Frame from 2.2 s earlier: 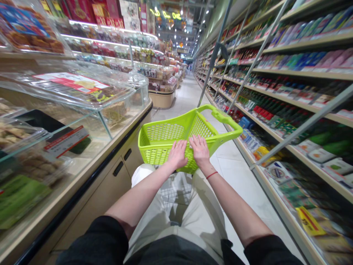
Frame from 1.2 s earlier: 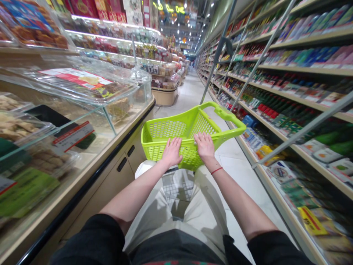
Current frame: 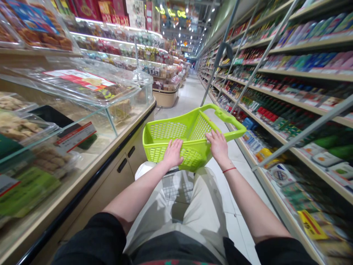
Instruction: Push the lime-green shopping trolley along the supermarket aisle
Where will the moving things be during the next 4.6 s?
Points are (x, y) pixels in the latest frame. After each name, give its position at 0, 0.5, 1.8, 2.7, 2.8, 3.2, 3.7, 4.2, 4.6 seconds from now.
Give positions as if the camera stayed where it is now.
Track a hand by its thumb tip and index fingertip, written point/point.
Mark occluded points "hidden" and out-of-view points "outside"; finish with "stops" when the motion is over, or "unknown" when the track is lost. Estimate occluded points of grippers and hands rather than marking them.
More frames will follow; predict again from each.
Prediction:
small white wipe: (208, 139) (205, 140) (188, 142) (181, 144) (186, 143) (187, 143) (205, 140) (195, 142) (224, 132)
left hand: (182, 157)/(182, 141) (182, 157)/(182, 141) (176, 157)/(175, 141) stops
right hand: (213, 142)/(206, 135) (209, 144)/(202, 136) (192, 145)/(186, 139) (184, 148)/(178, 140) (190, 147)/(184, 140) (190, 146)/(186, 138) (208, 143)/(202, 135) (200, 146)/(193, 138) (228, 136)/(224, 128)

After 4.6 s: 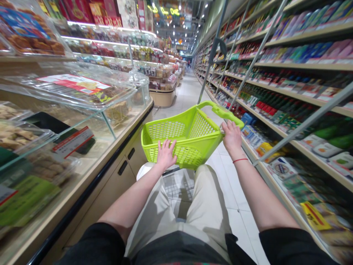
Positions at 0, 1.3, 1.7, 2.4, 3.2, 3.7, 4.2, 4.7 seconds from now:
small white wipe: (223, 129) (225, 129) (212, 135) (202, 137) (195, 140) (196, 139) (188, 141) (201, 138)
right hand: (227, 132)/(222, 124) (229, 131)/(224, 123) (216, 138)/(208, 130) (207, 141)/(200, 134) (198, 142)/(192, 136) (200, 143)/(193, 136) (190, 145)/(185, 137) (202, 139)/(197, 135)

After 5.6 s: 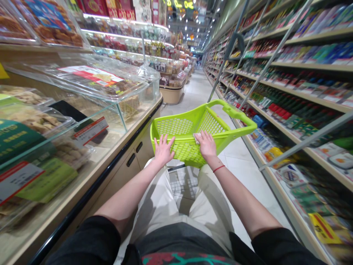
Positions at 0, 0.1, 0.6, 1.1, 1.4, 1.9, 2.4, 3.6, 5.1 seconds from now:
small white wipe: (197, 138) (194, 138) (180, 139) (175, 140) (177, 139) (172, 140) (174, 139) (191, 139) (184, 138)
left hand: (173, 151)/(174, 138) (172, 151)/(173, 137) (172, 152)/(170, 138) (172, 152)/(170, 138) (172, 152)/(170, 138) (171, 151)/(170, 137) (172, 151)/(170, 137) (172, 152)/(170, 138) (164, 152)/(161, 137)
right hand: (201, 141)/(195, 135) (197, 142)/(192, 135) (183, 143)/(177, 138) (178, 144)/(172, 137) (183, 144)/(175, 138) (175, 144)/(169, 137) (177, 144)/(172, 136) (194, 141)/(188, 136) (186, 141)/(181, 136)

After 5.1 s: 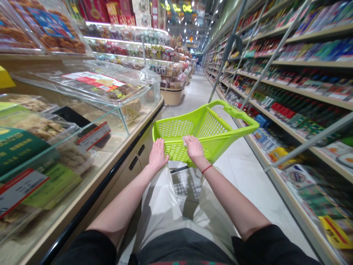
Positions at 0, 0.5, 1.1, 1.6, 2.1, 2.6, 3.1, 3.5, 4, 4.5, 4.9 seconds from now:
small white wipe: (186, 141) (168, 143) (165, 142) (178, 142) (180, 142) (167, 142) (178, 142) (170, 142) (179, 142) (192, 141) (181, 141)
left hand: (166, 155)/(163, 140) (165, 155)/(162, 141) (167, 155)/(162, 141) (167, 155)/(162, 141) (167, 155)/(162, 141) (168, 155)/(162, 141) (168, 156)/(162, 142) (167, 156)/(162, 141) (177, 154)/(174, 139) (178, 155)/(175, 140) (179, 155)/(178, 140)
right hand: (189, 144)/(184, 138) (170, 145)/(165, 141) (167, 147)/(163, 141) (179, 144)/(176, 139) (183, 147)/(177, 139) (168, 148)/(163, 141) (179, 145)/(177, 139) (174, 149)/(167, 141) (181, 147)/(177, 139) (195, 144)/(190, 138) (183, 146)/(179, 139)

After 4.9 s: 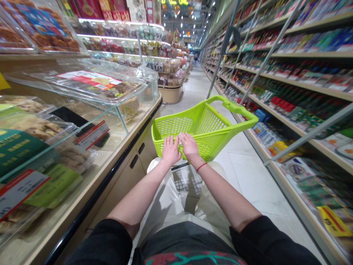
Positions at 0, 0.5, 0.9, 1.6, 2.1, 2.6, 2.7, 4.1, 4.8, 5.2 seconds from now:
small white wipe: (180, 138) (189, 138) (197, 136) (197, 136) (189, 138) (200, 136) (198, 137) (209, 133) (207, 134) (205, 135)
left hand: (179, 152)/(177, 137) (183, 152)/(181, 136) (183, 151)/(181, 136) (183, 152)/(182, 137) (185, 151)/(181, 136) (186, 152)/(182, 136) (186, 152)/(183, 136) (195, 152)/(194, 134) (200, 151)/(198, 133) (200, 150)/(197, 134)
right hand: (183, 142)/(178, 136) (190, 139)/(188, 133) (200, 139)/(195, 132) (201, 140)/(195, 132) (193, 143)/(185, 135) (203, 137)/(199, 131) (200, 138)/(196, 132) (212, 136)/(206, 130) (211, 137)/(204, 131) (208, 137)/(203, 131)

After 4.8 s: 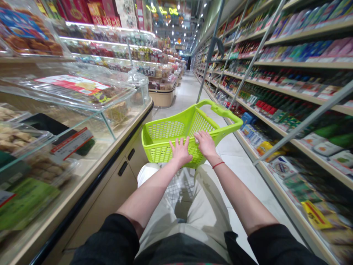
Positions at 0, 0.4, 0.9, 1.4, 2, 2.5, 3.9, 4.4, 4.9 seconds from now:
small white wipe: (197, 138) (195, 138) (205, 136) (203, 137) (215, 133) (207, 136) (217, 134) (219, 134) (228, 130)
left hand: (191, 155)/(188, 137) (190, 154)/(188, 137) (190, 154)/(188, 138) (195, 154)/(193, 136) (195, 153)/(194, 137) (194, 152)/(193, 138) (202, 153)/(201, 136) stops
right hand: (201, 140)/(195, 135) (198, 140)/(194, 135) (206, 137)/(202, 133) (205, 138)/(202, 133) (217, 135)/(213, 129) (209, 139)/(203, 132) (218, 135)/(214, 130) (220, 136)/(215, 129) (230, 132)/(224, 127)

